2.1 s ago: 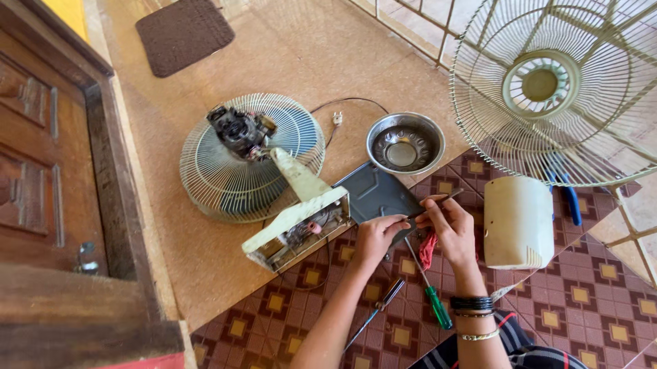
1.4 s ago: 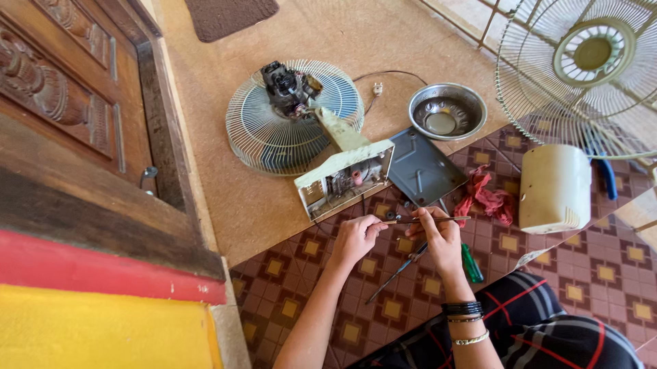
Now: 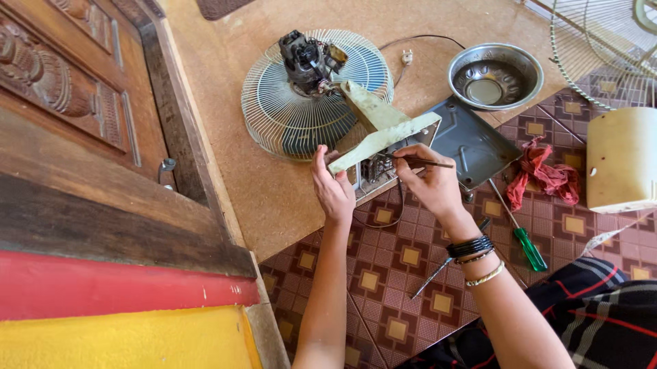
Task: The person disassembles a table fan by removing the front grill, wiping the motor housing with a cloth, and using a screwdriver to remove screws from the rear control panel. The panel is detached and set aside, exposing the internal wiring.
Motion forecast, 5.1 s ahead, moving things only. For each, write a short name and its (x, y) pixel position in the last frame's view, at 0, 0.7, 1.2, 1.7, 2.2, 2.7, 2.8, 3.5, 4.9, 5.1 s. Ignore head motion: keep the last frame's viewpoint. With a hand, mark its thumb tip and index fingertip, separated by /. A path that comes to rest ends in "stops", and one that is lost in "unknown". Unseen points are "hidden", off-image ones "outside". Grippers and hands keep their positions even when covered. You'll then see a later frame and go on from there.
thin paintbrush: (416, 160) (489, 178) (467, 200) (460, 213) (454, 213) (442, 212) (439, 205) (413, 196) (408, 199) (402, 202)
pale green table fan: (349, 98) (354, 90) (365, 97) (364, 101) (356, 92) stops
left hand: (337, 170)/(326, 149) (358, 111)/(349, 114) (371, 131)/(365, 128) (358, 150)/(352, 136) (381, 203)/(360, 196) (392, 208)/(390, 203) (383, 201)/(381, 197) (375, 193)/(368, 175) (378, 189)/(367, 169) (378, 187)/(367, 168)
right hand: (399, 164)/(397, 156) (476, 172)/(468, 169) (457, 196)/(451, 190) (455, 207)/(446, 210) (454, 206)/(441, 210) (439, 206)/(429, 208) (435, 199)/(427, 202) (401, 192)/(402, 187) (399, 188)/(399, 180) (392, 191)/(394, 183)

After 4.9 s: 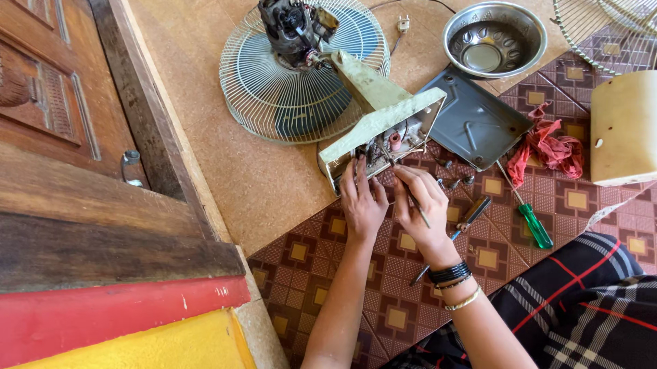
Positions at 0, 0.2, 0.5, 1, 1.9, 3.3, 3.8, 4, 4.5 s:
thin paintbrush: (409, 192) (401, 195) (400, 191) (398, 188) (402, 182) (409, 181) (403, 179) (400, 181) (412, 205)
left hand: (372, 179)/(361, 157) (372, 177)/(360, 156) (372, 176)/(360, 155) (373, 173)/(360, 155) (380, 172)/(369, 162) (370, 177)/(369, 162) (378, 172)/(372, 163) (379, 172)/(373, 164) (379, 176)/(376, 166)
right hand: (399, 179)/(398, 171) (390, 183)/(392, 173) (390, 180)/(390, 170) (389, 179)/(389, 168) (390, 174)/(390, 162) (400, 176)/(400, 167) (391, 169)/(391, 160) (389, 172)/(387, 160) (396, 194)/(396, 190)

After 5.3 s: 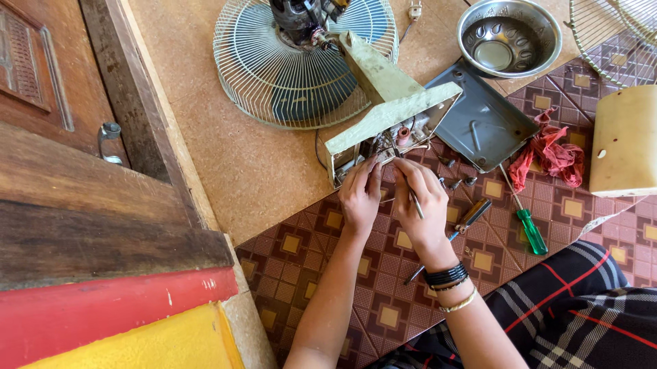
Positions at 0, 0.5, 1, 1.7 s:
thin paintbrush: (408, 181) (419, 183) (418, 178) (441, 185)
right hand: (398, 171)/(398, 162) (403, 171)/(402, 164) (404, 166)/(404, 157) (430, 176)/(422, 177)

